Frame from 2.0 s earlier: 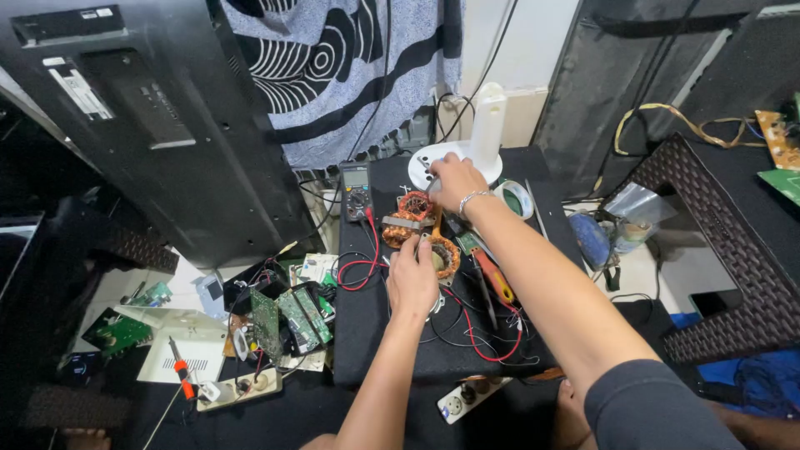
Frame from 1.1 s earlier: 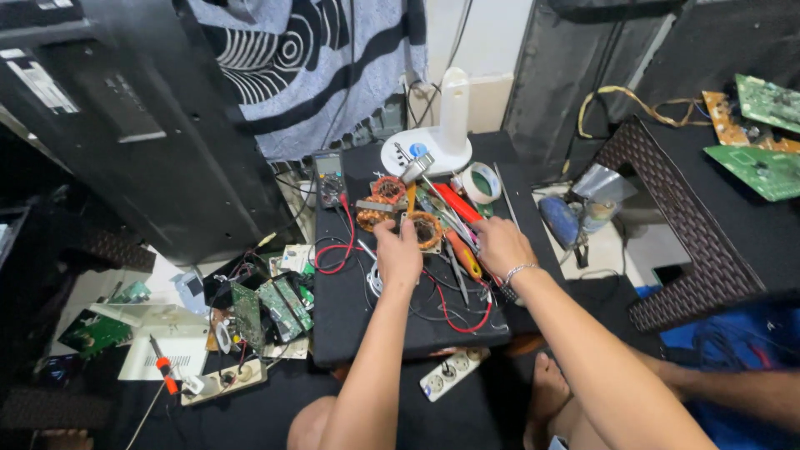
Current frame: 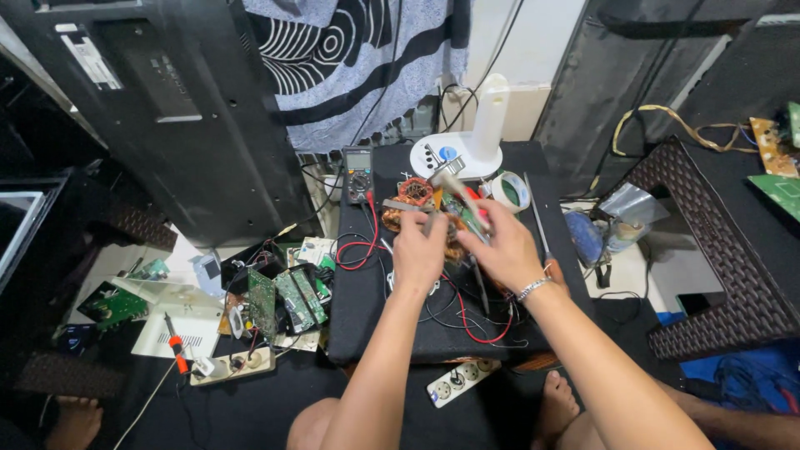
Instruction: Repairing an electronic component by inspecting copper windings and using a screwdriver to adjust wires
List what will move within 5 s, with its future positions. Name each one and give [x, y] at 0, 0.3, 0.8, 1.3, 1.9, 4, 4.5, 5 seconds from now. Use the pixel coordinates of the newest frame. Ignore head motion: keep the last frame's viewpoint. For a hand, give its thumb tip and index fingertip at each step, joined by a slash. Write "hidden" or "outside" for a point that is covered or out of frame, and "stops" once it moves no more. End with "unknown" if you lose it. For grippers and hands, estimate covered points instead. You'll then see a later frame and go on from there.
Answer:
copper-wound motor stator: [446, 241] [456, 256] [455, 265] [455, 265] [458, 258] [451, 220] [455, 221] [424, 212]
pink and white toothbrush: [469, 204] [454, 222] [451, 229] [458, 222] [489, 202] [494, 194] [497, 198] [468, 199]
left hand: [447, 215]/[429, 219] [452, 229]/[434, 232] [456, 240]/[442, 236] [451, 241]/[449, 234] [452, 230]/[457, 232] [499, 291]/[456, 250] [440, 203]/[423, 201] [413, 195]/[411, 196]
right hand: [459, 236]/[473, 204] [465, 239]/[459, 229] [464, 244]/[461, 243] [459, 244]/[460, 246] [459, 228]/[462, 227] [467, 208]/[476, 229] [468, 209]/[478, 234] [489, 221]/[478, 208]

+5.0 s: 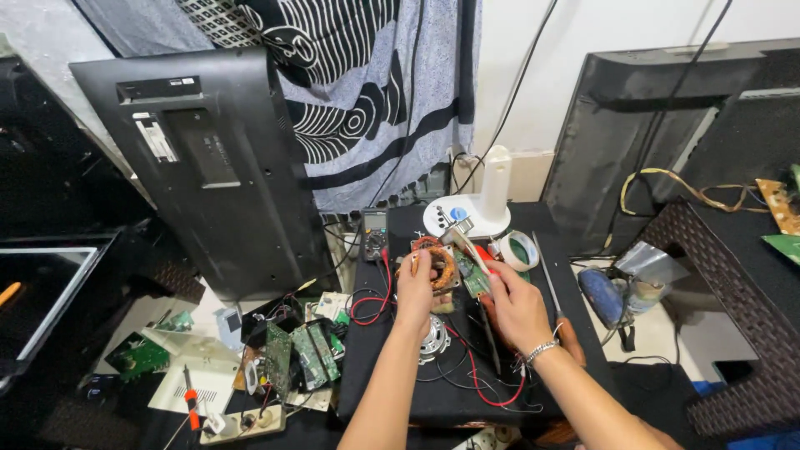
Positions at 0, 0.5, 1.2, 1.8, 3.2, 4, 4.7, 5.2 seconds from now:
copper-wound motor stator: [435, 267] [433, 267] [416, 262] [420, 274] [424, 279] [448, 284] [451, 287] [455, 286]
pink and white toothbrush: [475, 255] [471, 265] [490, 275] [480, 332] stops
red utility knife: [485, 255] [485, 255] [485, 255] [485, 255] [496, 264] [509, 313] [497, 290] [496, 288]
left hand: [424, 251]/[423, 252] [430, 252]/[422, 241] [402, 245]/[404, 246] [399, 242]/[411, 257] [414, 252]/[412, 264] [452, 257]/[439, 254] [455, 261]/[442, 261] [457, 259]/[443, 263]
right hand: [496, 276]/[486, 263] [485, 282]/[478, 270] [495, 299]/[490, 285] [505, 310]/[508, 302] [517, 294]/[520, 296] [494, 281]/[486, 271] [475, 286]/[478, 279] [478, 281]/[482, 276]

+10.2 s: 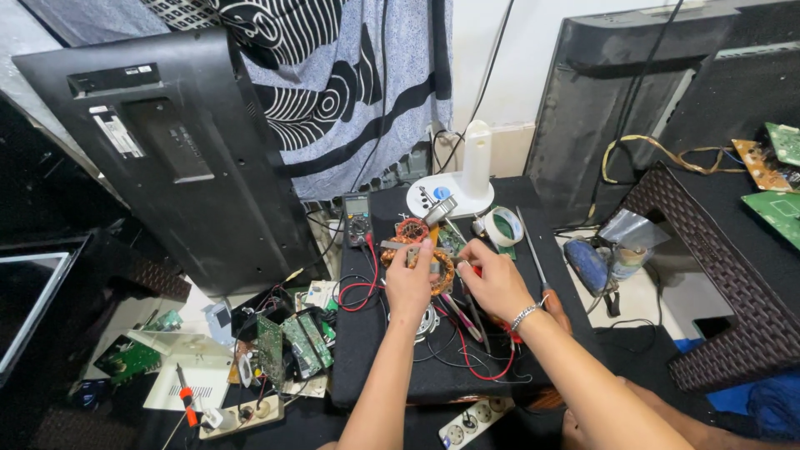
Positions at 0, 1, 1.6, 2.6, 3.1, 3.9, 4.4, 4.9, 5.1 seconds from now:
red utility knife: [478, 271] [502, 275] [500, 277] [502, 276] [500, 278] [500, 277] [500, 281] [486, 265] [486, 265]
right hand: [461, 266]/[461, 261] [466, 263]/[463, 259] [466, 262]/[466, 261] [466, 263]/[466, 260] [465, 262]/[467, 258] [464, 263]/[465, 259] [468, 264]/[469, 261] [472, 260]/[475, 259] [472, 260]/[478, 257]

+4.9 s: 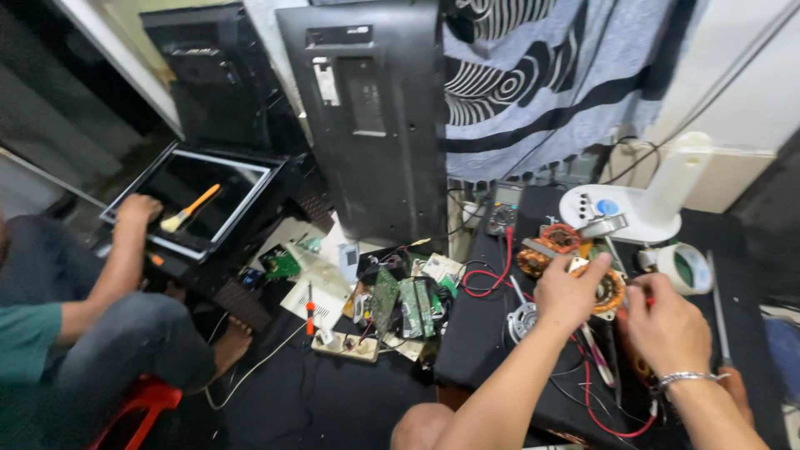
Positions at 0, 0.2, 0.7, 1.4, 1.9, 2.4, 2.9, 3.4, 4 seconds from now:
copper-wound motor stator: [601, 289] [601, 289] [594, 288] [590, 288] [584, 287] [575, 288] [543, 268] stops
pink and white toothbrush: [599, 356] [599, 356] [599, 356] [599, 356] [599, 356] [599, 356] [599, 356] [595, 309] [601, 274]
red utility knife: [650, 302] [645, 303] [641, 303] [637, 303] [650, 299] [681, 348] [661, 366] [665, 317] [665, 317]
left hand: [607, 256]/[587, 267] [605, 256]/[578, 257] [599, 257]/[570, 257] [594, 257]/[571, 262] [592, 256]/[570, 263] [583, 253]/[564, 264] [516, 231]/[541, 256] [506, 229]/[540, 250] [523, 234]/[536, 251]
right hand: [632, 291]/[635, 291] [632, 291]/[639, 290] [631, 288]/[636, 286] [627, 286]/[631, 285] [626, 287]/[626, 280] [650, 290]/[651, 287] [628, 314]/[617, 305] [595, 320]/[605, 323] [620, 300]/[622, 300]

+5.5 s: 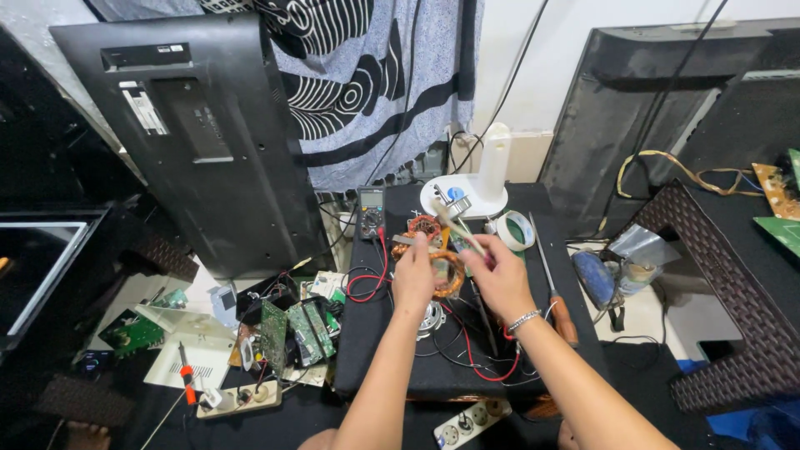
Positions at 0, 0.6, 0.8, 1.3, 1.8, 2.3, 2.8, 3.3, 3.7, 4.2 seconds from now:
copper-wound motor stator: [442, 273] [412, 243] [417, 241] [421, 241] [447, 254] [444, 254] [442, 264] [441, 264] stops
pink and white toothbrush: [461, 231] [455, 265] [453, 269] [458, 265] [479, 240] [475, 235] [472, 238] [471, 239] [466, 237] [461, 253]
left hand: [424, 233]/[426, 244] [417, 223]/[401, 226] [430, 229]/[408, 224] [421, 227]/[405, 223] [438, 231]/[435, 229] [441, 232]/[437, 235] [405, 232]/[429, 243] [417, 232]/[432, 237] [407, 224]/[429, 233] [420, 238]/[417, 225]
right hand: [466, 254]/[469, 243] [484, 284]/[481, 275] [477, 290]/[472, 281] [482, 292]/[481, 285] [455, 263]/[463, 249] [451, 260]/[459, 268] [455, 260]/[460, 272] [452, 264]/[460, 274] [443, 263]/[452, 266] [482, 273]/[474, 262]

